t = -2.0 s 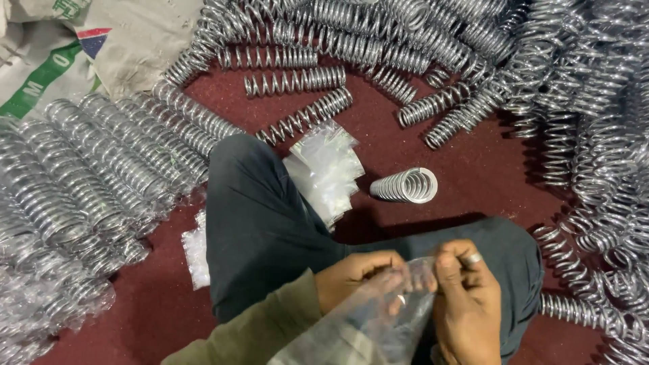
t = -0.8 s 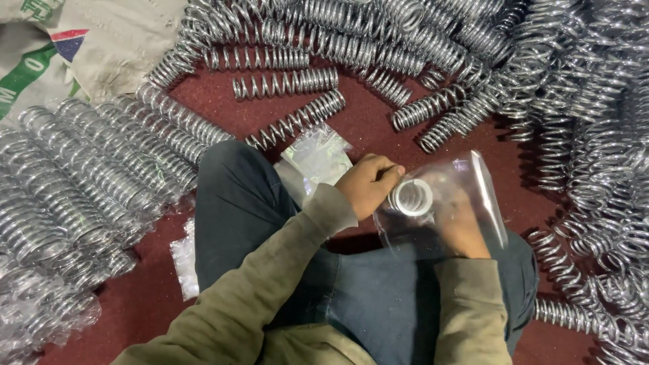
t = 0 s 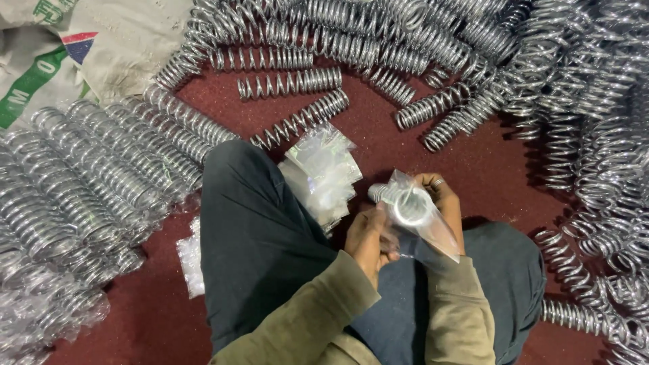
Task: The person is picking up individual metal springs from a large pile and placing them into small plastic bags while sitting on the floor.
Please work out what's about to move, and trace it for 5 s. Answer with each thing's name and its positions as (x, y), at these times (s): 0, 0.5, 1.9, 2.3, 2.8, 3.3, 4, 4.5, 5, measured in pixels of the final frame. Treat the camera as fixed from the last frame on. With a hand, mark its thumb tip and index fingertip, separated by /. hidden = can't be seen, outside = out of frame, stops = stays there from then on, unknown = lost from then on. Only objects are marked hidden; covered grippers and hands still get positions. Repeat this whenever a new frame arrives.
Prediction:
chrome coil spring: (403, 202) (406, 196) (400, 196) (404, 200) (387, 233) (393, 261) (387, 277) (130, 152) (139, 148)
clear plastic bag: (416, 215) (412, 207) (397, 192) (406, 197) (393, 221) (396, 256) (399, 269) (141, 146) (145, 147)
left hand: (383, 213)/(386, 216) (389, 216)/(389, 218) (367, 203)/(366, 187) (386, 214)/(388, 184) (388, 257)/(379, 209) (429, 290)/(439, 286) (408, 317)/(407, 260) (188, 200)/(137, 159) (211, 160)/(181, 124)
right hand: (411, 192)/(412, 184) (406, 197)/(413, 186) (402, 211)/(406, 201) (386, 222)/(399, 195) (413, 231)/(420, 204) (429, 288)/(427, 231) (427, 274)/(421, 255) (281, 323)/(276, 260) (334, 288)/(347, 246)

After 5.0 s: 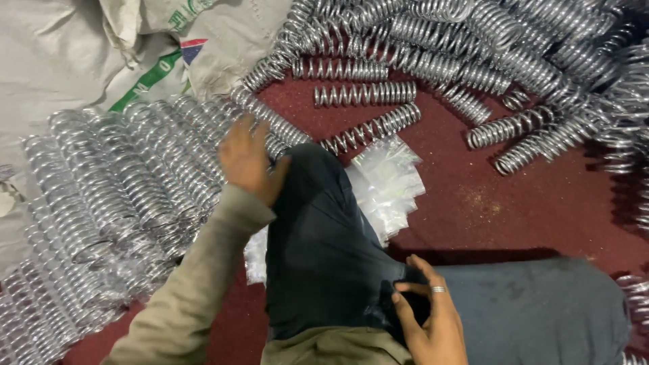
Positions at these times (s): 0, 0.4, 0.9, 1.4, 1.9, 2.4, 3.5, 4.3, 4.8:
chrome coil spring: (371, 129) (379, 125) (507, 210) (473, 214) (477, 218) (477, 218) (477, 218) (477, 185) (479, 276)
clear plastic bag: hidden hidden hidden (373, 133) (478, 248) (455, 326) (465, 224) (474, 179) (465, 267)
left hand: (286, 159)/(266, 124) (365, 142)/(365, 119) (403, 120)/(394, 127) (362, 132)/(363, 136) (478, 220)/(489, 228) (465, 284)/(468, 292) (433, 200)/(428, 206) (457, 235)/(435, 205) (480, 271)/(490, 261)
right hand: (397, 296)/(412, 256) (406, 305)/(409, 270) (458, 205)/(484, 193) (436, 217)/(465, 190) (543, 231)/(539, 231) (520, 295)/(516, 300) (473, 227)/(473, 227) (424, 252)/(462, 218) (464, 279)/(460, 275)

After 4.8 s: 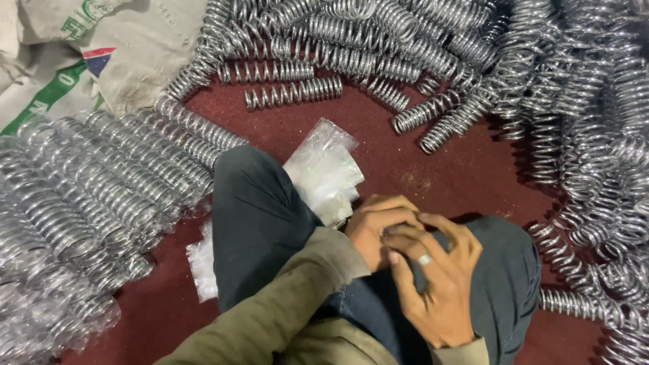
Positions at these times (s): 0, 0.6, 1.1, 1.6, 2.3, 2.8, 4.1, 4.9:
chrome coil spring: (398, 238) (382, 246) (70, 148) (113, 174) hidden hidden hidden hidden
clear plastic bag: (398, 238) (391, 243) (84, 145) (117, 174) hidden hidden hidden hidden
chrome coil spring: (582, 305) hidden hidden hidden (558, 281) (397, 204) (400, 211) (400, 211)
clear plastic bag: hidden hidden hidden hidden hidden (300, 126) (361, 274) (392, 213)
left hand: (411, 240)/(419, 230) (375, 268)/(356, 230) (147, 174)/(48, 130) (162, 209)/(152, 192) (322, 148)/(298, 134) (293, 130)/(289, 128) (379, 215)/(384, 236) (365, 207)/(362, 206)
right hand: (396, 248)/(392, 245) (418, 256)/(399, 230) (391, 286)/(419, 220) unknown

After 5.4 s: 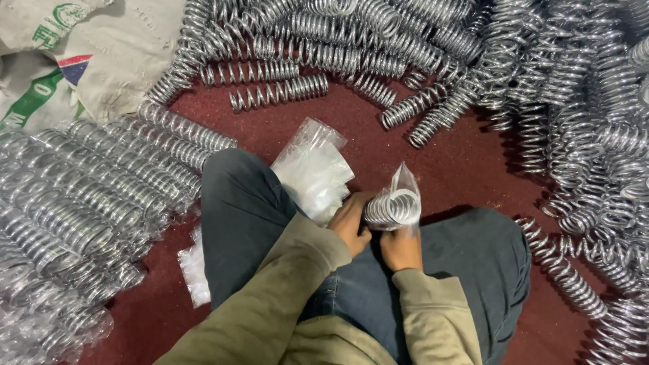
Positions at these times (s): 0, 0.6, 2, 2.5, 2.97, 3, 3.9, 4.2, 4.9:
chrome coil spring: (391, 210) (380, 198) (238, 245) outside hidden hidden hidden hidden hidden
clear plastic bag: (396, 203) (384, 192) (266, 229) outside hidden hidden hidden hidden hidden
chrome coil spring: (561, 269) (561, 269) hidden hidden (538, 244) (539, 247) (459, 204) (381, 199) (388, 201)
clear plastic bag: hidden hidden hidden hidden hidden hidden (307, 142) (299, 132) (382, 292)
left hand: (368, 222)/(375, 195) (385, 236)/(372, 184) (287, 250)/(290, 219) outside unknown
right hand: (374, 230)/(389, 207) (398, 197)/(387, 189) (309, 302)/(295, 239) (354, 289)/(347, 255) (540, 249)/(558, 240) (536, 255)/(562, 246) (444, 207)/(464, 185) (362, 214)/(378, 183) (435, 240)/(426, 245)

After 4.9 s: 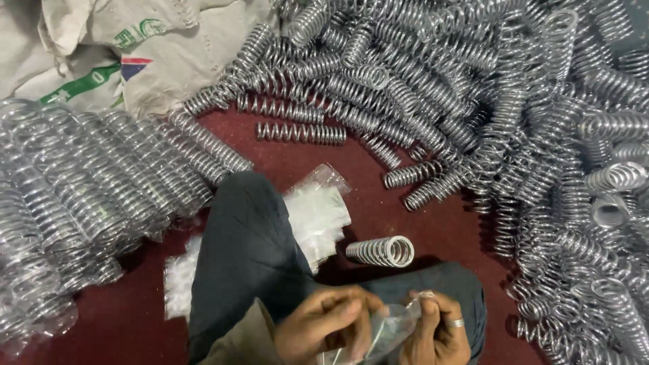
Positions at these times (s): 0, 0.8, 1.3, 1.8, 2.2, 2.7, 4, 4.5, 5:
chrome coil spring: (380, 251) (380, 251) (380, 251) (382, 254) (388, 237) (384, 281) (237, 248) outside hidden
clear plastic bag: (375, 335) (394, 297) (366, 255) (378, 240) (389, 231) (373, 277) (247, 231) outside hidden
left hand: (362, 306)/(385, 311) (387, 249)/(382, 260) (349, 235)/(344, 241) (345, 257)/(355, 241) (363, 265)/(357, 241) (379, 289)/(384, 256) (269, 269)/(258, 228) outside (88, 230)/(72, 220)
right hand: (428, 297)/(417, 300) (411, 263)/(409, 269) (376, 250)/(380, 249) (362, 273)/(373, 256) (351, 275)/(371, 248) (382, 271)/(379, 268) (276, 340)/(290, 276) unknown

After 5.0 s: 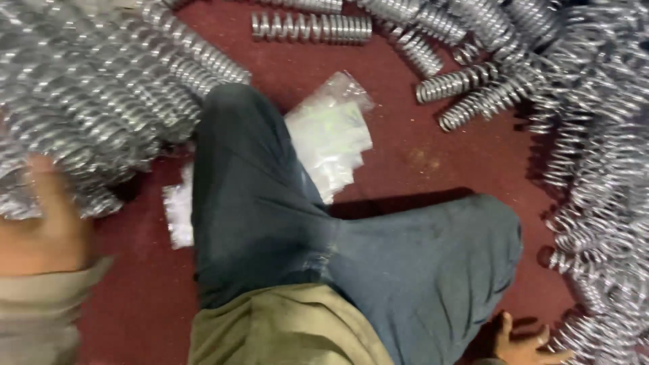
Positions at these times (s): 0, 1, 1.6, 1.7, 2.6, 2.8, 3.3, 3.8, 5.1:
chrome coil spring: hidden (523, 349) (600, 317) (559, 268) (418, 186) (418, 186) (418, 186) (418, 186) (406, 176)
clear plastic bag: hidden hidden (323, 93) (318, 88) (417, 184) (382, 257) (412, 317) (369, 259) (421, 161)
left hand: (40, 161)/(21, 148) (317, 119)/(297, 93) (313, 114)/(294, 96) (297, 103)/(292, 92) (380, 185)/(390, 131) (364, 261)/(377, 210) (422, 273)/(423, 268) (402, 185)/(402, 201) (370, 185)/(385, 166)
right hand: (509, 314)/(548, 331) (512, 350)/(533, 360) (619, 314)/(592, 287) (558, 259)/(554, 243) (446, 171)/(457, 164) (488, 198)/(465, 205) (441, 278)/(441, 281) (441, 218)/(436, 223) (403, 198)/(405, 182)

